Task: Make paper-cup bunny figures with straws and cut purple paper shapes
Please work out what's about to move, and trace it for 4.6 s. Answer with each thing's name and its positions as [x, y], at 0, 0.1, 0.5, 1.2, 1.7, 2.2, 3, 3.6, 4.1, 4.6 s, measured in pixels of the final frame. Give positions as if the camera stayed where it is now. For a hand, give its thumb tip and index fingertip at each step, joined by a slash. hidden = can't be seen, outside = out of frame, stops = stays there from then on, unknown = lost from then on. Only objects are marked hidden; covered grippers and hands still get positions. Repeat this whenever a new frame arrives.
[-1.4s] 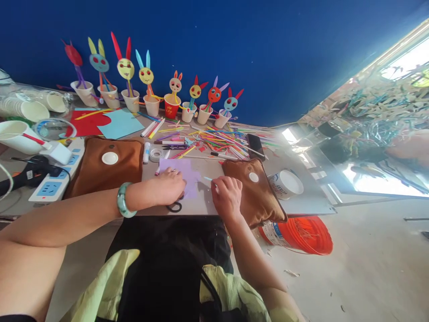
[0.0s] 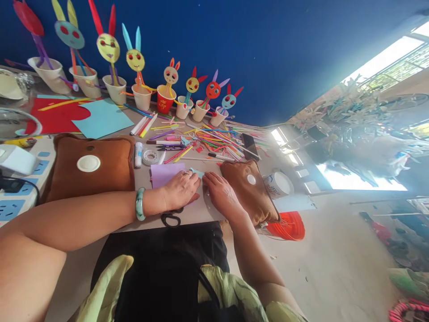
white marker with pink end: hidden hidden hidden hidden hidden hidden hidden [195, 145] [222, 170] [219, 172]
right hand: [211, 186]/[201, 177] [210, 186]/[201, 177] [211, 177]/[205, 172] [179, 154]/[177, 157] [170, 146]/[168, 147] [165, 156]/[168, 160] [165, 155]/[168, 159] [195, 143]/[194, 143] [209, 169]/[210, 169] [209, 171]/[210, 172]

